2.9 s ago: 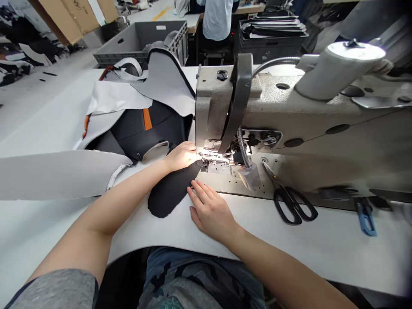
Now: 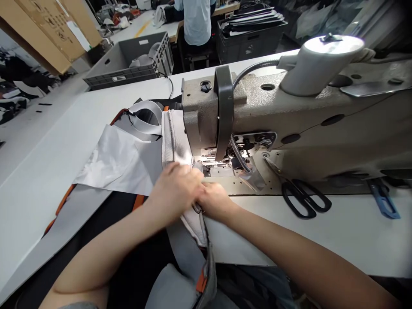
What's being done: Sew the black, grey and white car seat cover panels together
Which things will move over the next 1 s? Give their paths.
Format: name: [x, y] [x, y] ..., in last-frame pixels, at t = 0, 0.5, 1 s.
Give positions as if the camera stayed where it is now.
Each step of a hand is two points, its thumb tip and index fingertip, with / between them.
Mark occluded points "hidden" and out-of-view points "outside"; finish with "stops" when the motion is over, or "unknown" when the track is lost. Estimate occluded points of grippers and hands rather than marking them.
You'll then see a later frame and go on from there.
black, grey and white car seat cover: [135, 206] [143, 203] [149, 207]
left hand: [200, 194]/[202, 192] [194, 176]/[198, 170] [202, 179]/[204, 177]
right hand: [197, 195]/[188, 186] [209, 188]/[199, 179] [217, 193]/[205, 182]

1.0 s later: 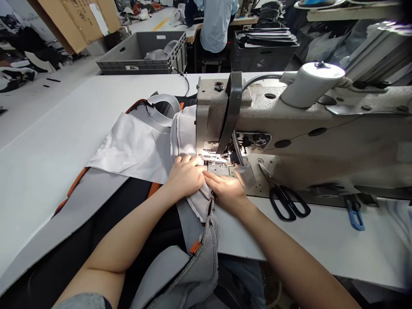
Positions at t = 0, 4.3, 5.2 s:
black, grey and white car seat cover: [147, 191] [143, 205] [146, 204]
left hand: [199, 173]/[202, 172] [200, 190]/[204, 172] [193, 178]/[202, 172]
right hand: [211, 188]/[201, 177] [208, 183]/[207, 171] [211, 186]/[210, 166]

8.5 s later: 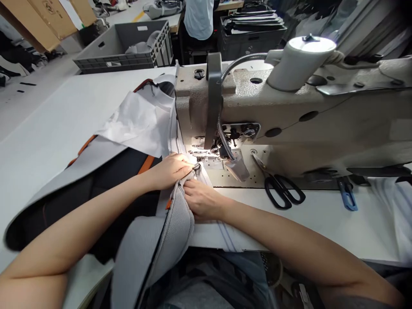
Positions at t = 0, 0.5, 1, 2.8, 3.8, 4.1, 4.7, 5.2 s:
black, grey and white car seat cover: [138, 167] [128, 172] [127, 176] [134, 161] [130, 165] [131, 166] [133, 157] [131, 158]
white strip with blue stripes: [224, 230] [220, 220] [218, 224] [222, 226] [218, 222] [212, 222] [216, 220] [219, 220]
left hand: [191, 167]/[192, 176] [198, 171]/[193, 175] [198, 175]/[194, 184] [190, 197]/[200, 183] [196, 187]/[200, 187] [200, 195]/[199, 181] [199, 183]/[199, 172] [197, 192]/[200, 177]
right hand: [180, 208]/[182, 206] [227, 182]/[216, 177] [203, 176]/[196, 169] [183, 219]/[185, 214] [202, 178]/[204, 184] [209, 174]/[201, 169] [202, 172]/[205, 175] [215, 167]/[208, 164]

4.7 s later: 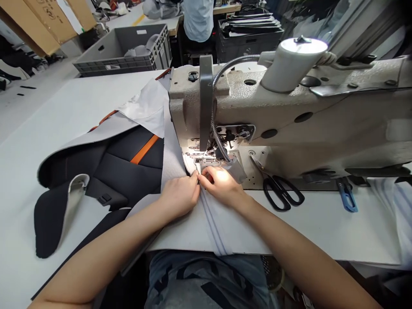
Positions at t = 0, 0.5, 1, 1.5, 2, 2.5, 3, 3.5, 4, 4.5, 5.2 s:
black, grey and white car seat cover: [130, 160] [128, 161] [128, 159] [126, 163] [125, 169] [126, 168] [127, 162] [127, 161] stops
left hand: [196, 186]/[196, 175] [194, 195]/[198, 179] [196, 183]/[196, 179] [163, 224]/[186, 205] [190, 211]/[195, 184] [188, 211]/[194, 185] [191, 199]/[194, 175] [193, 193]/[195, 172] [190, 175]/[188, 175] [186, 171]/[191, 160] [183, 172]/[186, 156]
right hand: [200, 174]/[203, 177] [212, 169]/[206, 166] [205, 172]/[195, 168] [185, 183]/[188, 186] [205, 185]/[216, 191] [206, 176]/[201, 170] [202, 176]/[196, 169] [202, 177]/[196, 166] stops

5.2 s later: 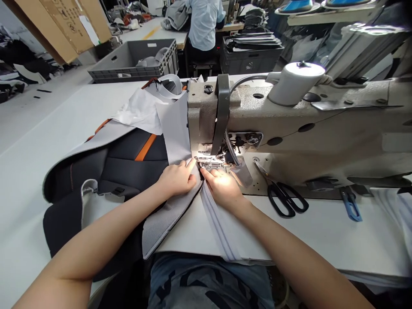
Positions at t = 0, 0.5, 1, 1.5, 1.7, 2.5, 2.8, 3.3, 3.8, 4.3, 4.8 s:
black-handled scissors: [280, 191] [280, 191] [280, 191] [280, 191] [280, 191] [280, 191] [280, 191] [280, 191] [280, 197] [248, 228] [206, 192]
left hand: [191, 175]/[193, 159] [193, 174]/[196, 162] [194, 170]/[195, 165] [193, 166]/[194, 165] [194, 167]/[192, 167] unknown
right hand: [208, 181]/[202, 169] [209, 181]/[202, 169] [208, 180]/[202, 170] [210, 180]/[202, 170] [209, 179]/[202, 169] [210, 181]/[203, 170] [210, 180]/[203, 169] [209, 180]/[202, 169] [288, 205]/[285, 189] [245, 229]/[238, 207] [201, 192]/[206, 199]

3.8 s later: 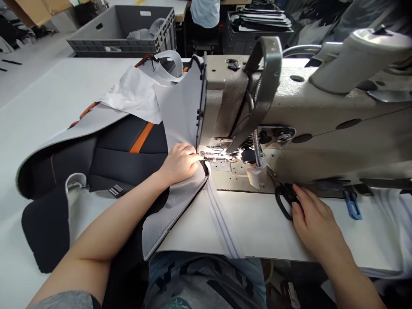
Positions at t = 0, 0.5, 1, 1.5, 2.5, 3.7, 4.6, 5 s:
black-handled scissors: [286, 194] [257, 229] [212, 192] [210, 194] [253, 227] [218, 184] [215, 183] [232, 204]
right hand: [294, 203]/[292, 185] [256, 232]/[244, 205] [209, 193]/[212, 198] [207, 195]/[211, 200] [249, 223]/[242, 204] [214, 174]/[216, 182] [208, 173]/[214, 182] [226, 199]/[221, 195]

